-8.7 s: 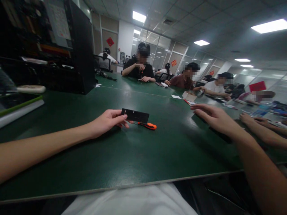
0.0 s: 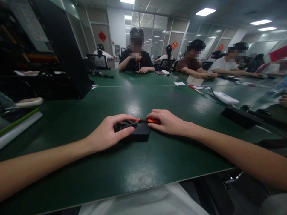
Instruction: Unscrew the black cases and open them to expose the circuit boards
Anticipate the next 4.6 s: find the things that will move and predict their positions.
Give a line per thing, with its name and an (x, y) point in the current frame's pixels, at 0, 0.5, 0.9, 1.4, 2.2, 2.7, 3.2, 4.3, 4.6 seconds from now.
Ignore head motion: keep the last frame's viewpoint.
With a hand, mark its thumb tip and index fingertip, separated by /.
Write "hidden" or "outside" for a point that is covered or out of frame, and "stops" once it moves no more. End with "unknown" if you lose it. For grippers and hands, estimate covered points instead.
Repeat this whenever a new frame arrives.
orange and black screwdriver: (143, 121) (154, 101) (146, 100) (145, 98) (145, 99) (143, 97) (143, 95) (136, 101) (134, 101)
black case with circuit board: (135, 134) (136, 133) (136, 133) (135, 133) (136, 132) (136, 129) (136, 126) stops
black case lid: (136, 128) (136, 128) (136, 128) (135, 128) (135, 128) (136, 125) (136, 122) stops
left hand: (134, 128)/(137, 122) (142, 133)/(143, 125) (142, 133)/(143, 125) (142, 133)/(142, 124) (142, 134)/(142, 124) (140, 130)/(141, 119) stops
right hand: (148, 125)/(146, 121) (151, 94)/(153, 92) (149, 95)/(145, 91) (149, 90)/(143, 85) (140, 94)/(140, 90) (144, 99)/(133, 93) (139, 93)/(132, 90) (134, 99)/(128, 93) (132, 100)/(127, 93)

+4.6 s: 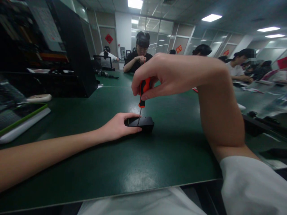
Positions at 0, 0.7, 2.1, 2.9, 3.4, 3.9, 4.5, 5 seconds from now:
orange and black screwdriver: (142, 102) (138, 105) (138, 102) (139, 100) (139, 100) (140, 100) (140, 101) (154, 105)
left hand: (143, 129)/(143, 119) (143, 128)/(143, 119) (143, 129)/(143, 118) (140, 121)/(141, 122) (140, 121)/(141, 123) (140, 122)/(141, 124) (140, 123)/(139, 125) (142, 127)/(143, 119)
right hand: (141, 100)/(135, 94) (130, 101)/(127, 101) (134, 97)/(131, 95) (143, 85)/(134, 85) (147, 85)/(133, 82) (143, 84)/(135, 81) (142, 86)/(139, 85) (153, 109)/(157, 108)

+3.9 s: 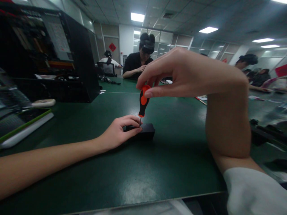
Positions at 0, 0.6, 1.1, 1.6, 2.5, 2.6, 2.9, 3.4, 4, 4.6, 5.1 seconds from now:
orange and black screwdriver: (143, 109) (142, 110) (156, 113) (167, 109) (172, 111) (174, 113) (171, 126) (169, 128) (157, 125) stops
left hand: (142, 130)/(142, 131) (142, 130)/(140, 132) (143, 134)/(144, 126) (142, 134)/(144, 126) (142, 134)/(144, 126) (142, 134)/(144, 126) (143, 134)/(144, 126) stops
right hand: (146, 95)/(138, 91) (144, 96)/(142, 94) (154, 117)/(158, 116) (162, 105)/(167, 101) (172, 117)/(168, 115) (172, 121)/(168, 120) (167, 135)/(171, 134) (166, 136)/(172, 136) (157, 129)/(154, 124) (155, 127)/(152, 122) (151, 129)/(152, 131)

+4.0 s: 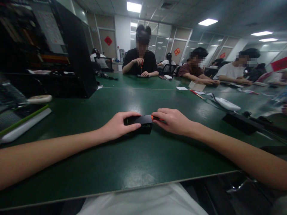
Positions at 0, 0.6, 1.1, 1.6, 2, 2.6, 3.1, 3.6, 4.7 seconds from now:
orange and black screwdriver: (156, 118) (154, 117) (154, 118) (157, 121) (156, 120) (155, 114) (155, 118) hidden (134, 136)
black case with circuit board: (139, 128) (139, 127) (139, 128) (139, 128) (138, 127) (138, 127) (138, 127) (138, 126) (214, 109)
black case lid: (139, 120) (139, 119) (139, 120) (139, 120) (137, 116) (128, 109) (129, 108) (132, 109) (138, 117)
left hand: (142, 125)/(142, 117) (142, 125)/(142, 116) (142, 126)/(142, 116) (142, 125)/(142, 116) (139, 115)/(140, 115) (124, 103)/(129, 106) (125, 107)/(129, 104) (129, 110)/(129, 106) (136, 114)/(137, 113)
right hand: (155, 121)/(152, 117) (153, 119)/(150, 115) (150, 121)/(151, 124) (155, 126)/(152, 123) (155, 125)/(153, 123) (153, 117)/(153, 117) (155, 121)/(155, 119) (142, 136)/(136, 118) (209, 100)/(213, 100)

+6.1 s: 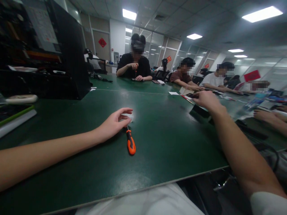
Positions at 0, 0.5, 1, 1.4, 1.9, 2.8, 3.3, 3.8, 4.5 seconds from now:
orange and black screwdriver: (130, 139) (130, 139) (130, 139) (130, 139) (130, 139) (130, 139) (130, 139) (138, 145) (142, 128)
black case lid: (193, 96) (205, 104) (205, 105) (199, 106) (198, 107) (199, 104) (203, 107) stops
black plastic case: (221, 125) (221, 125) (221, 125) (221, 125) (221, 125) (221, 125) (221, 125) (200, 115) (152, 125)
left hand: (133, 119)/(134, 111) (134, 120)/(135, 115) (134, 122)/(135, 117) (133, 122)/(136, 118) (134, 123)/(136, 119) (134, 122)/(136, 120) (128, 132)/(138, 135) (133, 141)/(140, 142) (135, 130)/(140, 126)
right hand: (191, 100)/(191, 99) (201, 107)/(204, 106) (201, 108)/(204, 107) (198, 109)/(199, 106) (194, 108)/(196, 106) (196, 107)/(197, 106) (214, 115)/(222, 114) (191, 113)/(194, 111) (145, 136)/(138, 125)

